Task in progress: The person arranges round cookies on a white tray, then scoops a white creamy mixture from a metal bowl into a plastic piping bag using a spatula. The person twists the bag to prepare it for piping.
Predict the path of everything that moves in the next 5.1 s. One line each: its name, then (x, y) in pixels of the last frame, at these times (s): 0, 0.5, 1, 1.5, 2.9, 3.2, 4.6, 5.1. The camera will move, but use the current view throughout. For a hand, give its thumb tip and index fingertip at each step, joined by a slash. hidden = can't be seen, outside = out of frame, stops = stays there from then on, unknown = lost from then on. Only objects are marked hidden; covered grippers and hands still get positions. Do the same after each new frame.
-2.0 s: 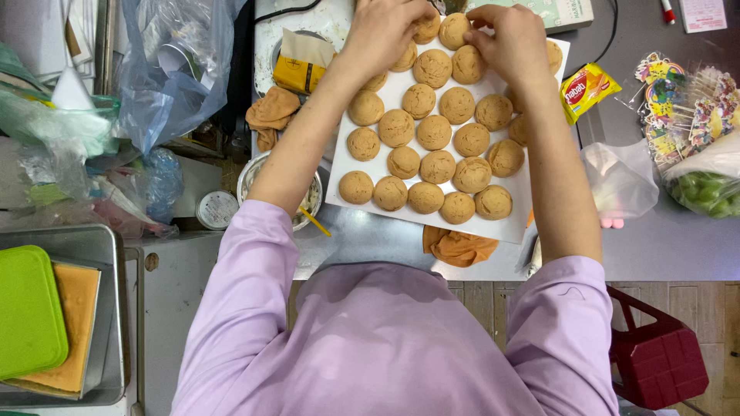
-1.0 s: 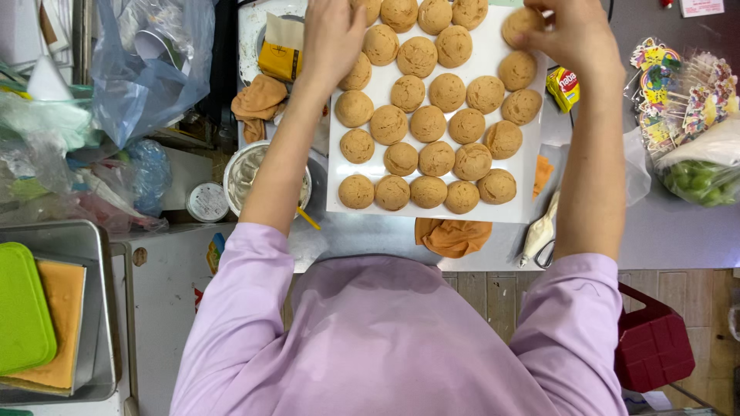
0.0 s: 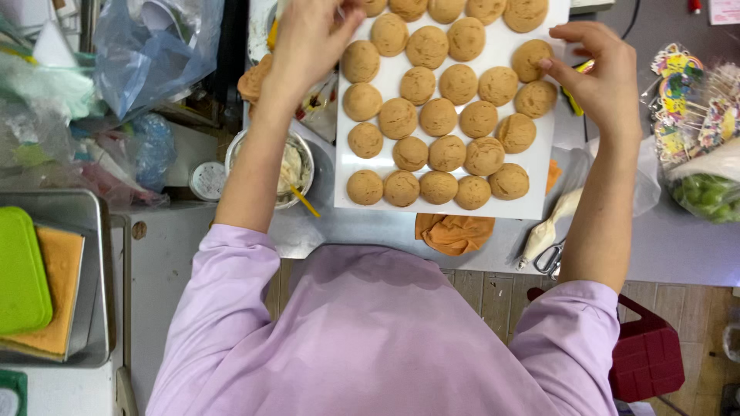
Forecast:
round golden cookie: (388, 35) (372, 53) (366, 54) hidden (365, 44) (370, 40) stops
round golden cookie: (427, 47) (427, 47) (417, 49) (410, 48) stops
round golden cookie: (465, 38) (461, 45) (456, 45) (452, 45) (446, 46) stops
round golden cookie: (533, 60) (533, 60) (533, 60) (533, 60) (533, 60) (533, 60) (535, 52) (558, 15)
round golden cookie: (486, 7) (486, 7) (486, 7) (486, 7) (468, 11) (465, 12) (482, 8) (482, 8)
left hand: (360, 16)/(350, 8) (383, 57)/(365, 24) (375, 43)/(362, 23) (394, 59)/(403, 25) outside outside (431, 25)/outside (371, 57)/(355, 28)
right hand: (550, 65)/(561, 36) (457, 59)/(472, 35) (435, 57)/(431, 31) (462, 60)/(475, 27) outside outside (530, 66)/(541, 33) (562, 14)/outside

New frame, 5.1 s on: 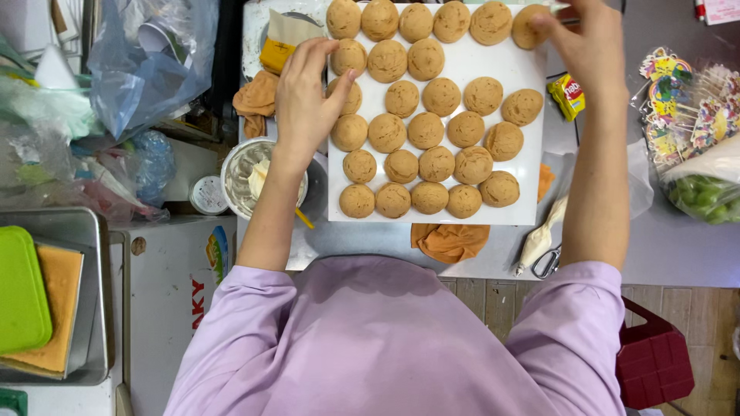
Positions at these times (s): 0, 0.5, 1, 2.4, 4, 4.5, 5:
round golden cookie: (441, 96) (441, 96) (479, 61) (506, 72) stops
round golden cookie: (521, 106) (521, 106) (521, 106) (541, 71) (539, 76) (539, 67) (544, 77)
round golden cookie: (345, 96) (349, 90) (347, 84) (355, 65) stops
left hand: (351, 73)/(334, 46) (351, 77)/(339, 49) (352, 94)/(339, 66) (435, 48)/(419, 26) unknown
right hand: (538, 24)/(551, 1) (462, 107)/(469, 74) (477, 81)/(497, 48) (528, 89)/(555, 51) (545, 38)/(547, 13) (542, 24)/(544, 10) (564, 35)/(573, 15)

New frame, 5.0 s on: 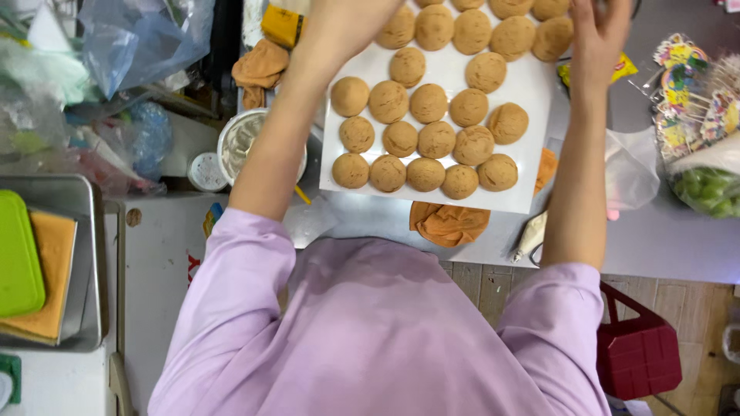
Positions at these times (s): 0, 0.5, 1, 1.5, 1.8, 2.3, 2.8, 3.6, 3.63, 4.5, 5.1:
round golden cookie: (356, 134) (356, 134) (356, 134) (356, 134) (356, 134) (356, 134) (356, 134) hidden hidden (350, 122) (338, 80)
round golden cookie: (400, 139) (400, 139) (400, 139) (400, 139) (400, 139) (400, 139) (400, 139) (400, 139) (400, 139) (400, 139) (389, 123)
round golden cookie: (508, 122) (508, 122) (508, 122) (508, 122) (508, 122) (508, 122) (508, 122) (508, 122) (508, 122) (552, 82) (525, 82)
round golden cookie: (349, 96) (350, 68) (356, 40) (348, 41) (350, 43) (347, 43) stops
round golden cookie: (388, 102) (388, 102) (388, 102) (374, 92) (412, 56) (418, 52) (432, 58) hidden hidden (412, 60) (412, 60)
round golden cookie: (428, 103) (428, 103) (428, 103) (428, 103) (428, 103) (428, 103) (438, 96) (468, 69) (468, 69) (452, 65) (452, 65)
round golden cookie: (407, 67) (405, 60) (385, 53) (377, 51) stops
round golden cookie: (486, 72) (486, 72) (486, 72) (486, 72) (486, 72) (486, 72) (486, 72) (521, 76) (518, 76) (489, 74) (489, 74)
left hand: outside/(366, 0) (355, 83)/(347, 47) (355, 64)/(339, 21) (350, 62)/(341, 23) (350, 72)/(342, 25) (386, 73)/(393, 34) (425, 73)/(447, 57) (469, 76)/(477, 60) (464, 76)/(473, 58) (339, 131)/(341, 108) (348, 91)/(317, 53)
right hand: (572, 2)/outside (412, 92)/(413, 58) (384, 101)/(382, 57) (369, 114)/(370, 74) (407, 78)/(417, 44) (419, 86)/(448, 37) (427, 112)/(454, 71) (517, 81)/(550, 62) (515, 82)/(547, 64) (539, 100)/(564, 75) (397, 140)/(401, 110)

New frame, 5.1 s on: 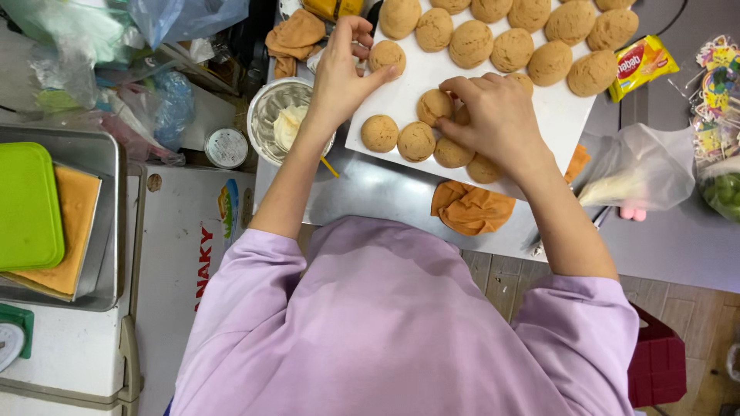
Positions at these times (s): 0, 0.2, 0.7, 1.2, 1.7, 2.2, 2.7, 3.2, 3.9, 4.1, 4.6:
round golden cookie: (379, 133) (379, 133) (379, 133) (379, 133) (379, 133) (379, 133) (379, 133) (383, 139) (382, 115) (380, 107) (386, 107)
round golden cookie: (416, 141) (416, 141) (416, 141) (416, 141) (416, 141) (416, 141) (416, 141) (416, 141) (416, 141) (421, 146) (418, 106)
round golden cookie: (531, 161) (531, 161) (531, 161) (531, 161) (531, 161) (531, 161) (531, 161) (531, 160) (577, 96) stops
round golden cookie: (435, 106) (429, 68) stops
round golden cookie: (475, 117) (475, 117) (473, 115) (461, 79) stops
round golden cookie: (509, 133) (509, 133) (509, 133) (509, 133) (509, 133) (498, 127) (518, 122) (536, 91) stops
round golden cookie: (519, 84) (516, 84) (509, 85) (501, 85) stops
left hand: (396, 71)/(370, 30) (392, 68)/(371, 38) (392, 64)/(377, 43) (383, 75)/(374, 47) (375, 98)/(366, 64) (380, 143)/(373, 108) (384, 151)/(373, 113) (384, 163)/(375, 119) (383, 135)/(366, 100) (383, 127)/(364, 90) (381, 126)/(369, 90)
right hand: (443, 123)/(451, 93) (434, 86)/(445, 58) (480, 133)/(483, 95) (480, 86)/(496, 60) (517, 105)/(534, 83) (515, 144)/(527, 111) (522, 138)/(539, 102) (528, 178)/(548, 140) (487, 165)/(514, 121) (428, 175)/(431, 134) (460, 167)/(468, 127)

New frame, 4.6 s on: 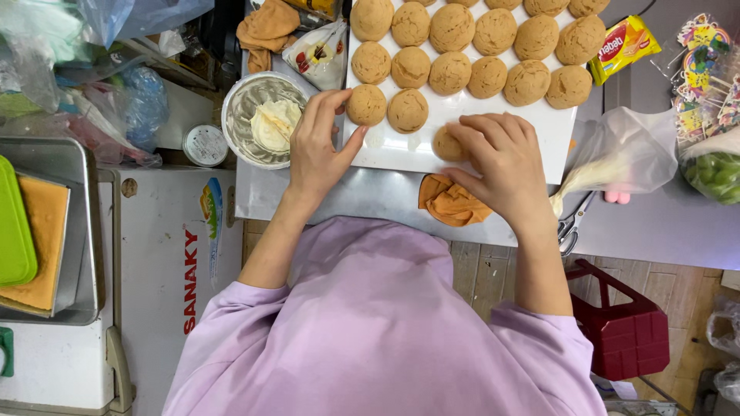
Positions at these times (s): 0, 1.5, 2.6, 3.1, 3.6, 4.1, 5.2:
round golden cookie: (451, 142) (447, 109) stops
left hand: (363, 125)/(348, 89) (345, 81)/(327, 27) (195, 153)/(224, 160) (183, 197)/(184, 182) (233, 202)/(242, 193) (267, 217)/(272, 207) outside/(4, 271)
right hand: (446, 165)/(453, 124) (560, 115)/(584, 103) (383, 229)/(379, 222) (344, 205)/(342, 191) (493, 191)/(503, 183) (328, 238)/(321, 233) outside

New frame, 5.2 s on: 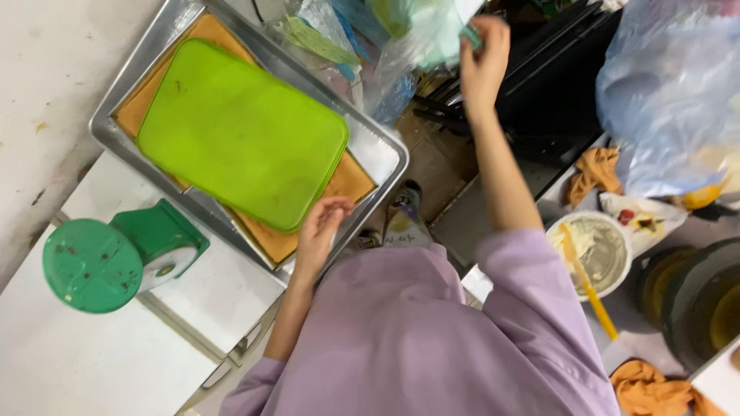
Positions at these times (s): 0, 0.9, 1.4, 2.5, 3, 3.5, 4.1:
clear plastic piping bag: hidden (483, 1) (476, 206) (509, 378) outside outside outside
left hand: (338, 210)/(344, 201) (421, 133)/(423, 125) (461, 173)/(474, 102) (513, 390)/(511, 373) outside outside outside
right hand: (463, 44)/(472, 29) outside (527, 182)/(514, 186) outside/(513, 346) outside outside outside

